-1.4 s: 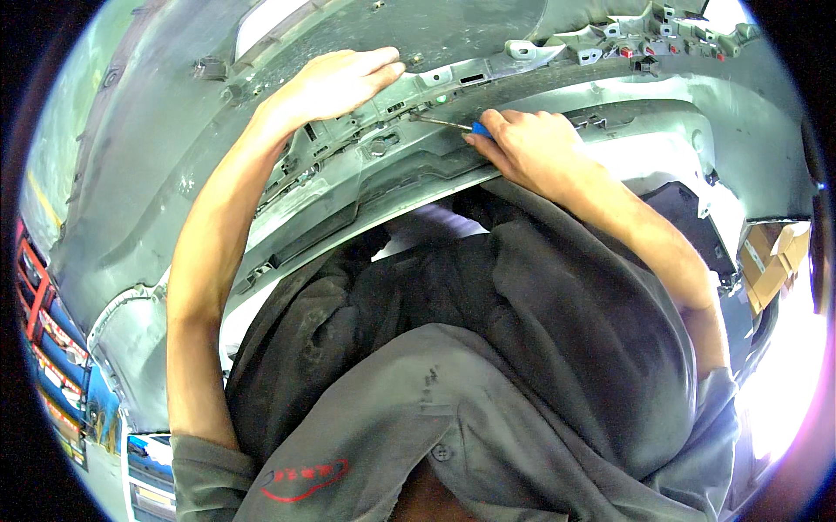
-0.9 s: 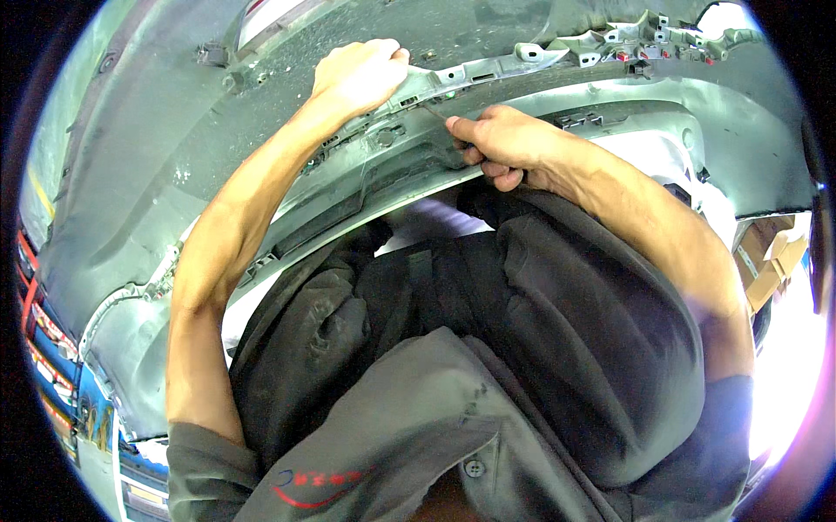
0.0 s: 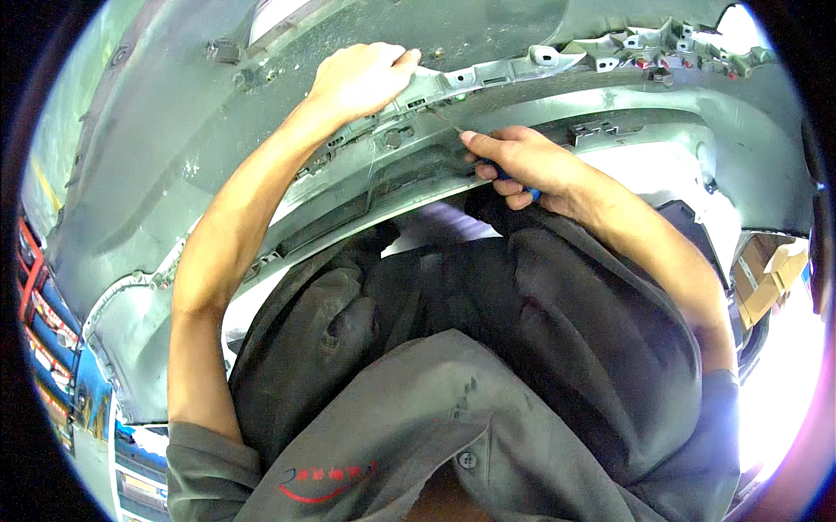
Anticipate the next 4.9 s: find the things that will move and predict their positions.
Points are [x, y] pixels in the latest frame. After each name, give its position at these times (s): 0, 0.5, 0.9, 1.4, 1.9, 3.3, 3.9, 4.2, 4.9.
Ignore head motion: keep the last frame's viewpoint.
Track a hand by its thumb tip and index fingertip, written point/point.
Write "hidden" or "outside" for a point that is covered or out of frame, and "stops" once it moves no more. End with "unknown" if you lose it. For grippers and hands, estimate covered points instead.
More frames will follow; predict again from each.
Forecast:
blue-handled pry tool: [481, 154] [483, 151] [484, 139] [493, 127] [510, 141] [330, 67] [397, 3] [216, 80] [143, 249]
dark grey car bumper: [395, 133] [404, 135] [405, 135] [400, 137] [400, 137] [400, 137] [400, 137] [244, 215] [170, 330]
left hand: [420, 59]/[397, 70] [406, 70]/[380, 70] [346, 83]/[326, 84] [245, 176]/[242, 171] [202, 187]/[203, 180] [202, 371]/[197, 367] [148, 372]/[145, 374] [124, 347]/[126, 356] [127, 338]/[135, 354]
right hand: [458, 136]/[470, 164] [464, 139]/[475, 164] [473, 148]/[494, 164] [489, 138]/[520, 136] [505, 157]/[540, 145] [330, 79]/[350, 52] [398, 17]/outside [216, 106]/[247, 59] [146, 255]/[137, 239]

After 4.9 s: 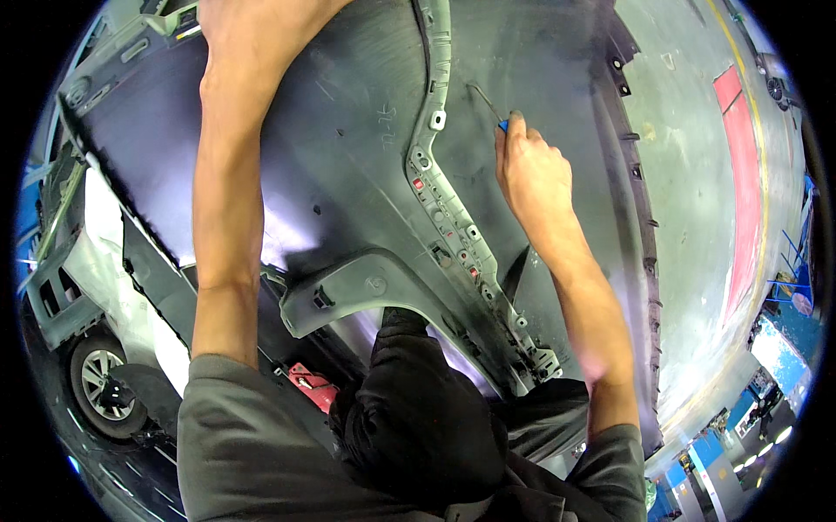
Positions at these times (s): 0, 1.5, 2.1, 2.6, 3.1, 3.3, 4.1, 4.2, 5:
blue-handled pry tool: [502, 124] [420, 252] [416, 245] [416, 249] [401, 243] [407, 246] [419, 259] [429, 254] [456, 202]
dark grey car bumper: [451, 241] [362, 240] [379, 227] [374, 231] [371, 235] [373, 239] [391, 234] [394, 233] [418, 257]
left hand: outside [356, 154]/[324, 114] [380, 235]/[355, 191] [361, 234]/[334, 188] [364, 235]/[332, 185] [370, 235]/[335, 182] [399, 254]/[360, 193] [405, 256]/[364, 194] [414, 47]/outside
right hand: [500, 136]/[520, 124] [428, 246]/[405, 256] [419, 246]/[403, 257] [413, 249]/[403, 255] [393, 237]/[384, 247] [392, 242]/[396, 255] [414, 267]/[414, 282] [425, 263]/[425, 275] [457, 195]/[467, 220]

